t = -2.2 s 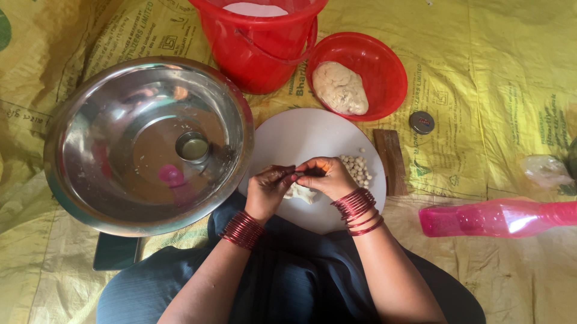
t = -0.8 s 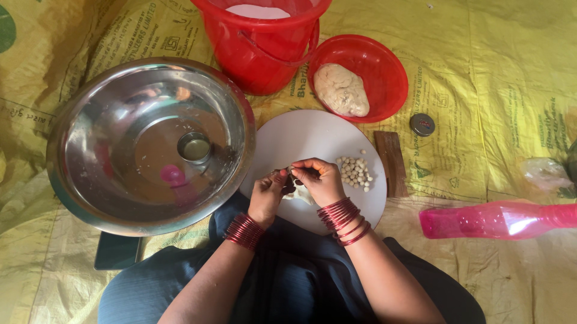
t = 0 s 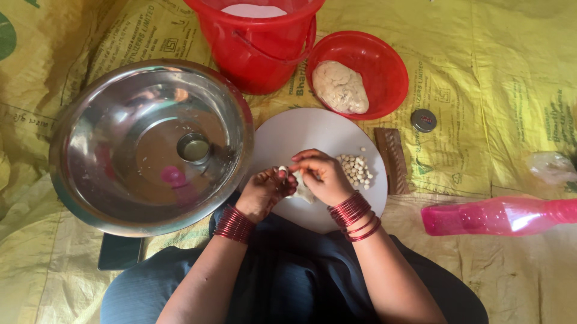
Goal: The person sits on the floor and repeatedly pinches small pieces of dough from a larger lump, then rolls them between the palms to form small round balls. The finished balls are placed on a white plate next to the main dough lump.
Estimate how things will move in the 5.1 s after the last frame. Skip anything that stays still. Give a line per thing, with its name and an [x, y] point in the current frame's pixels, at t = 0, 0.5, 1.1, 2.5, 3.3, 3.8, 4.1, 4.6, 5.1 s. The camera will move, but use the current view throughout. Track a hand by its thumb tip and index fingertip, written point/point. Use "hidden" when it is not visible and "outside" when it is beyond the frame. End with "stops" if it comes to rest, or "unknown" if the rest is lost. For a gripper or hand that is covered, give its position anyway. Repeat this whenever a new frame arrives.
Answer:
small dough ball: [282, 169] [295, 183] hidden hidden hidden hidden hidden hidden hidden
left hand: [283, 176]/[286, 175] [290, 183]/[296, 187] [277, 175]/[281, 176] [284, 175]/[291, 178] [289, 179]/[292, 177] [283, 177]/[289, 177] [279, 173]/[287, 174] [288, 175]/[289, 166] [289, 179]/[295, 174]
right hand: [301, 170]/[288, 164] [295, 187]/[285, 161] [317, 154]/[317, 148] [296, 172]/[293, 164] [296, 173]/[298, 169] [291, 181]/[283, 169] [289, 180]/[287, 170] [298, 172]/[295, 169] [294, 176]/[298, 163]

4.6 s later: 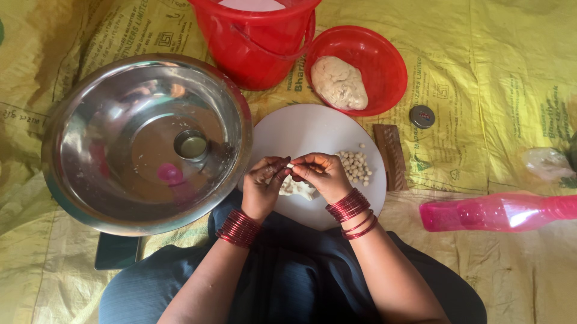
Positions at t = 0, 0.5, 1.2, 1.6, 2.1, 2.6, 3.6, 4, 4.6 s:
left hand: [289, 171]/[289, 162] [289, 175]/[295, 170] [289, 176]/[296, 179] [279, 170]/[286, 173] [293, 186]/[294, 169] [297, 206]/[297, 172] [292, 177]/[294, 171] stops
right hand: [298, 169]/[295, 165] [294, 172]/[299, 159] [291, 181]/[284, 153] [340, 159]/[337, 156] [311, 185]/[315, 181] [299, 198]/[301, 197] [299, 173]/[297, 169] stops

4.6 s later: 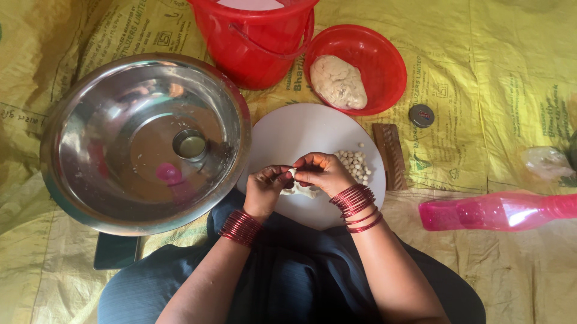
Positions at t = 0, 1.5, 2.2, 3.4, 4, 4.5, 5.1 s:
right hand: [298, 174]/[296, 167] [290, 174]/[285, 150] [291, 176]/[291, 165] [291, 182]/[287, 171] [293, 181]/[292, 171] [294, 179]/[295, 170] [296, 181]/[298, 176]

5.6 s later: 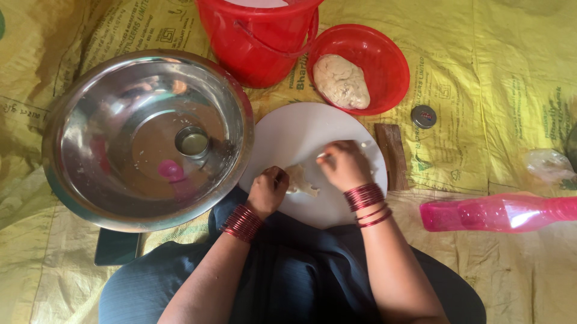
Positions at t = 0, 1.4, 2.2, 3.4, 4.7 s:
small dough ball: hidden [305, 192] [297, 172] stops
left hand: [286, 177]/[283, 176] [288, 199]/[286, 160] [294, 176]/[296, 171] [289, 175]/[296, 172] [286, 171]/[295, 173]
right hand: [321, 160]/[328, 158] [306, 190]/[303, 193] [299, 176]/[297, 172] [299, 174]/[303, 165] [296, 174]/[295, 143]

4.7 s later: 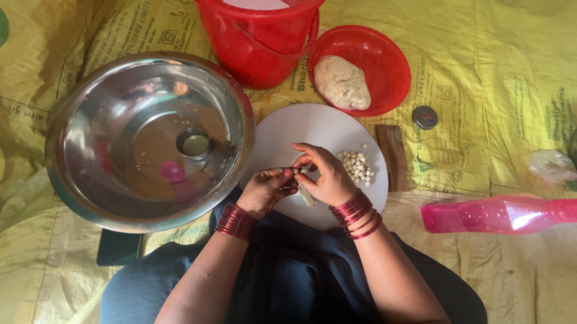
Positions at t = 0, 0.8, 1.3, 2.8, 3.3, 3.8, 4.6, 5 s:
left hand: [287, 171]/[296, 173] [287, 172]/[289, 174] [292, 188]/[290, 183] [304, 215]/[299, 206] [294, 204]/[298, 201] [302, 209]/[300, 202] [303, 212]/[305, 201] [303, 213]/[312, 208]
right hand: [296, 175]/[295, 144] [303, 172]/[300, 165] [354, 159]/[362, 156] [312, 208]/[309, 203] [318, 209]/[311, 206] [313, 209]/[311, 201] [312, 207]/[309, 197] [316, 211]/[313, 202]

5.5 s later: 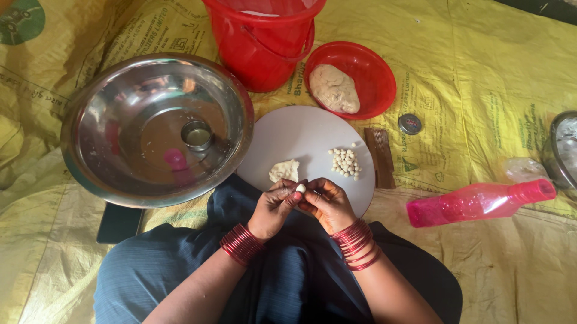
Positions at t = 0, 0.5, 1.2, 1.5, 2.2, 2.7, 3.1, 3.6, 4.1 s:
small dough ball: [301, 188] [299, 196] [301, 196] [303, 200] [309, 199] [305, 197] [308, 197] [382, 141] hidden
left hand: [299, 196]/[306, 195] [297, 198]/[304, 197] [294, 196]/[298, 197] [295, 195]/[301, 201] [299, 200]/[303, 202] [299, 197]/[302, 200] [300, 198]/[302, 199] [295, 193]/[299, 192] [284, 180]/[288, 177]
right hand: [310, 193]/[310, 189] [301, 204]/[300, 178] [302, 209]/[303, 173] [303, 205]/[307, 174] [308, 202]/[312, 184] [304, 202]/[315, 167] [306, 201]/[316, 175] [385, 149]/[387, 139] [355, 160]/[353, 157]

